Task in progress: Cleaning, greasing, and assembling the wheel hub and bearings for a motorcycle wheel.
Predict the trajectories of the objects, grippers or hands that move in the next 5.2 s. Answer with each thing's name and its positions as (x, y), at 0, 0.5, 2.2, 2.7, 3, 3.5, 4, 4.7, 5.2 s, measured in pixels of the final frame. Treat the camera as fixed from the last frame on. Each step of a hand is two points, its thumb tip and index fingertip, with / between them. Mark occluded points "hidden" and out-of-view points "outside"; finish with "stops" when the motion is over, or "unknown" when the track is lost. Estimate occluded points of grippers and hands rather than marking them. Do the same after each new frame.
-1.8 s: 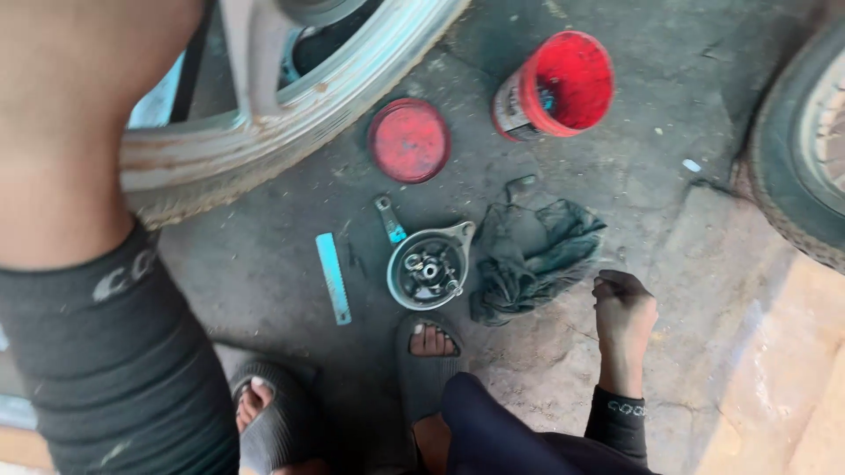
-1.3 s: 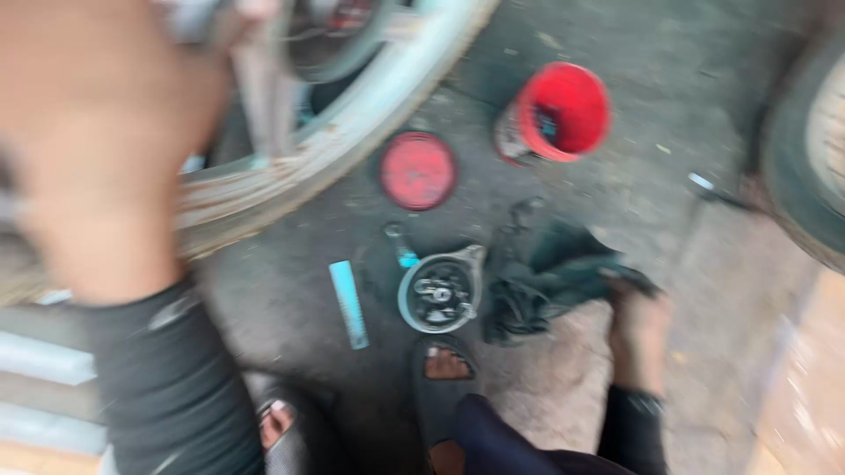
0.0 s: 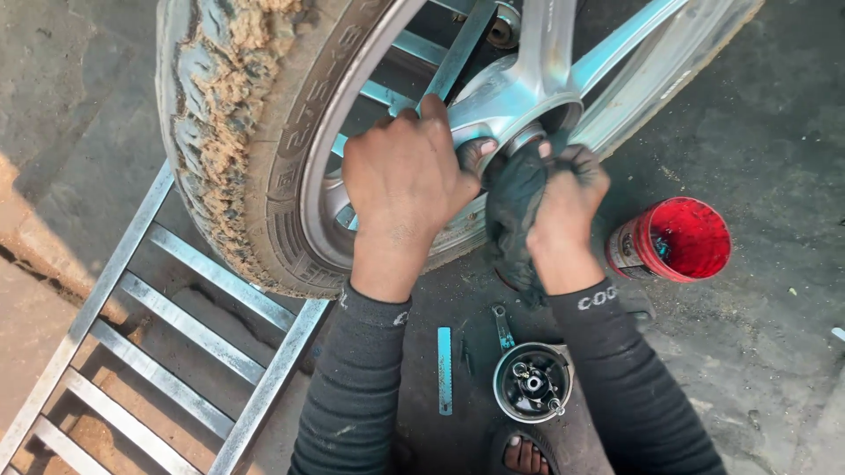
motorcycle wheel with silver spokes and muddy tire: (488, 112) (489, 104) (482, 122) (472, 133) (454, 158) (471, 132) (475, 115) (484, 108) (482, 114)
dark greasy rag: (518, 211) (512, 194) hidden (684, 454) (705, 436) stops
short hacksaw blade: (445, 371) (445, 371) (445, 371) (445, 371) (445, 371) (446, 367) (483, 352) (567, 213) (549, 204)
left hand: (493, 140)/(429, 126) (497, 136)/(422, 126) (501, 159)/(426, 121) (496, 148)/(431, 119) (490, 140)/(430, 135) (496, 149)/(431, 104) (500, 145)/(429, 119) (504, 152)/(430, 125) (501, 153)/(432, 128)

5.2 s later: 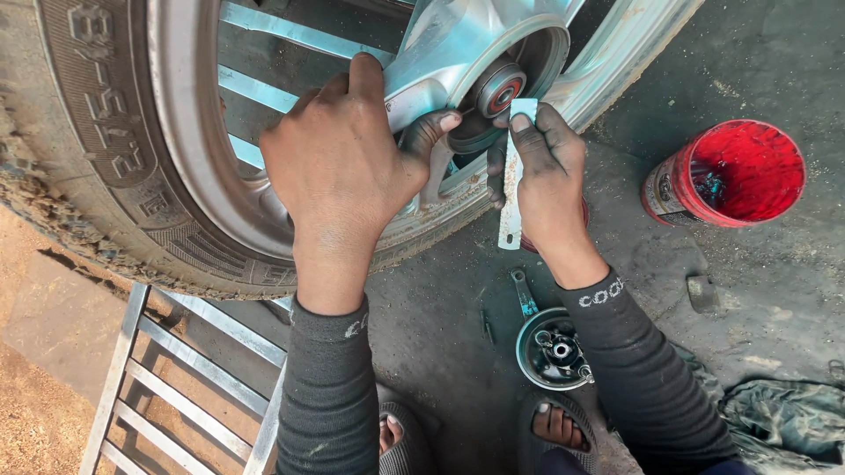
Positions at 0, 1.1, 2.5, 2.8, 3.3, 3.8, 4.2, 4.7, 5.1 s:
short hacksaw blade: (515, 174) (499, 183) (487, 193) (489, 170) hidden hidden hidden hidden hidden
left hand: (456, 117)/(365, 101) (453, 110)/(362, 97) (449, 110)/(359, 94) (452, 108)/(355, 90) (454, 108)/(357, 92) (446, 112)/(355, 85) (448, 111)/(355, 92) (448, 108)/(352, 81) (444, 115)/(353, 91)
right hand: (518, 119)/(499, 124) (504, 113)/(489, 127) (494, 127)/(478, 129) (494, 121)/(489, 130) (511, 123)/(510, 116) (527, 130)/(523, 119) (507, 123)/(509, 109) (510, 117)/(517, 111) (502, 122)/(513, 106)

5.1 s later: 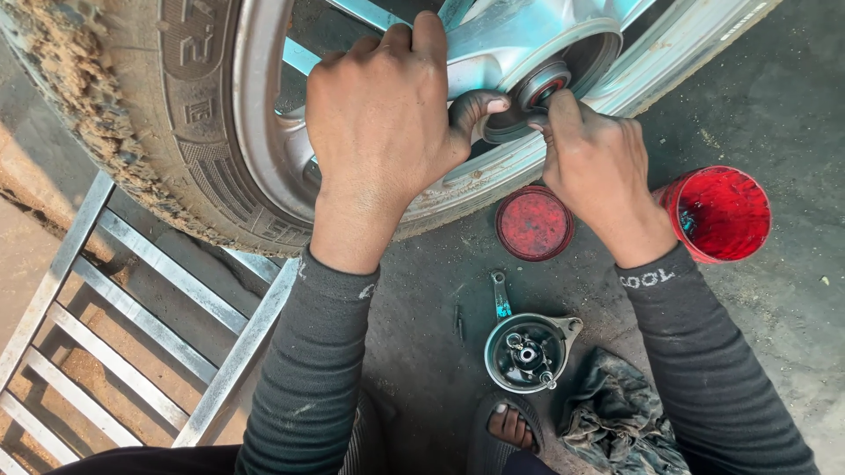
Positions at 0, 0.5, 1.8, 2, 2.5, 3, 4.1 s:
motorcycle wheel with silver spokes and muddy tire: (475, 63) (475, 65) (466, 65) (463, 64) (463, 65) (470, 70) (530, 40)
red grease tub: (713, 215) (713, 215) (713, 215) (713, 215) (713, 215) (713, 215) (669, 224)
left hand: (499, 103)/(415, 57) (503, 100)/(417, 54) (498, 99)/(407, 53) (497, 98)/(404, 50) (484, 100)/(404, 42) (489, 99)/(408, 40) (531, 65)/(467, 1)
right hand: (542, 124)/(558, 109) (552, 127)/(559, 111) (561, 103)/(571, 100) (574, 124)/(577, 102) (581, 97)/(579, 85) (596, 108)/(597, 110) (733, 253)/(720, 256)

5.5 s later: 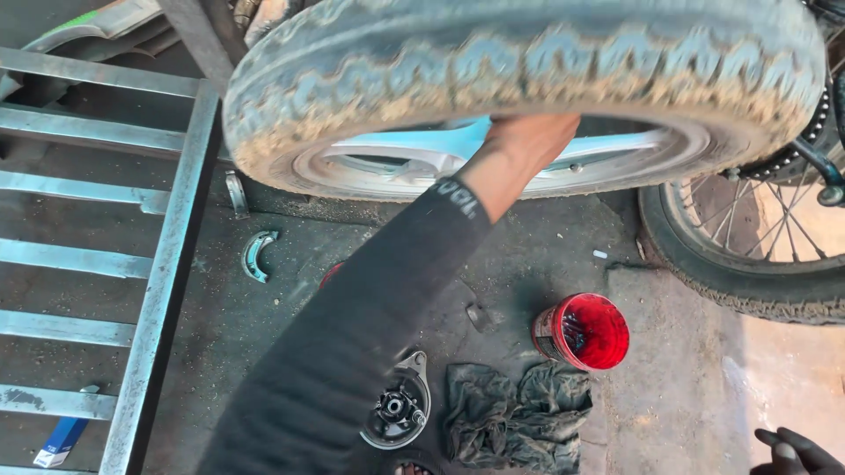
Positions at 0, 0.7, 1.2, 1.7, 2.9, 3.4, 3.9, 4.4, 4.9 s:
motorcycle wheel with silver spokes and muddy tire: (522, 112) (507, 192) (468, 130) (500, 135) (449, 94) (361, 119) (278, 143) (220, 167) (215, 180)
round red lid: (330, 273) (330, 273) (330, 273) (330, 273) (330, 273) (330, 273) (330, 273) (330, 273) (315, 308)
left hand: (519, 123)/(501, 115) (557, 170)/(550, 156) (468, 123)/(459, 116) (466, 99)/(458, 89) unknown
right hand: (785, 440)/(787, 443) (828, 438)/outside (806, 455)/(819, 446) (640, 310)/(693, 256) (458, 170)/(480, 165) (412, 289)/(407, 274) (393, 367)/(385, 366) (357, 374)/(353, 373) (353, 299)/(366, 293)

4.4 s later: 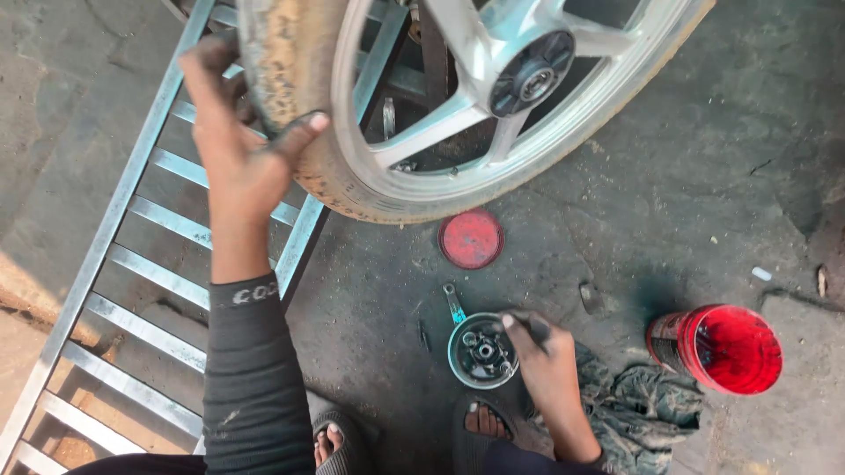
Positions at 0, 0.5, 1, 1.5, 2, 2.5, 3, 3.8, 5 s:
motorcycle wheel with silver spokes and muddy tire: (495, 73) (461, 89) (455, 87) (471, 73) (473, 85) (454, 95) (422, 120) (509, 121) (499, 99)
short hacksaw blade: hidden hidden (523, 242) (518, 243) (590, 270) (599, 313) (610, 365) hidden (534, 394)
round red lid: (470, 239) (475, 243) (476, 245) (480, 246) (542, 273) (550, 277) stops
left hand: (332, 121)/(237, 45) (291, 157)/(205, 103) (291, 157)/(211, 113) (346, 116)/(251, 53) (315, 160)/(230, 103) (260, 176)/(173, 153) (353, 175)/(349, 183) (430, 195)/(431, 191) (484, 229)/(475, 213)
right hand: (510, 315)/(504, 313) (507, 244)/(518, 243) (506, 247)/(512, 259) (507, 247)/(522, 241) (571, 279)/(586, 280) (568, 361)/(570, 355) (581, 362)/(584, 352) (520, 383)/(519, 359) (576, 408)/(574, 389)

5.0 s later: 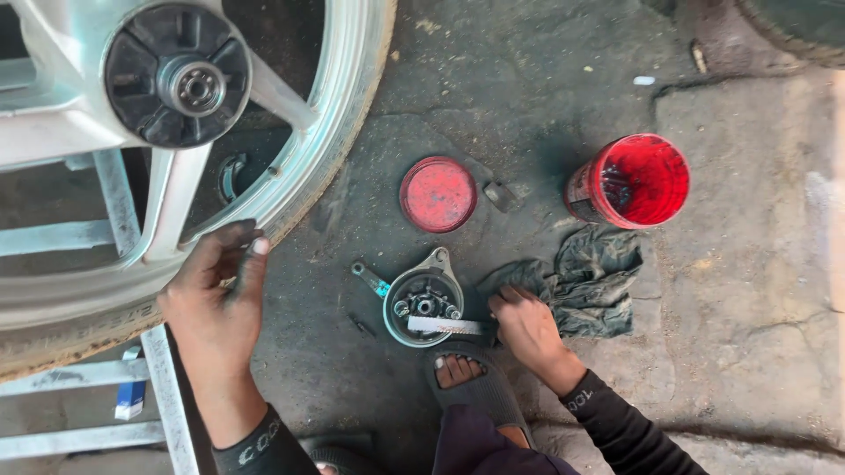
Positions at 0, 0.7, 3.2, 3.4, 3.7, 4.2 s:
motorcycle wheel with silver spokes and muddy tire: (145, 92) (140, 98) hidden hidden (142, 155) (204, 131)
dark greasy rag: (574, 284) (548, 367) stops
left hand: (260, 244)/(241, 231) (199, 241)/(188, 233) unknown
right hand: (506, 321)/(496, 305) (653, 197)/(643, 190) (340, 44)/(330, 56) (360, 188)/(351, 150) (299, 213)/(346, 147) (298, 203)/(353, 153)

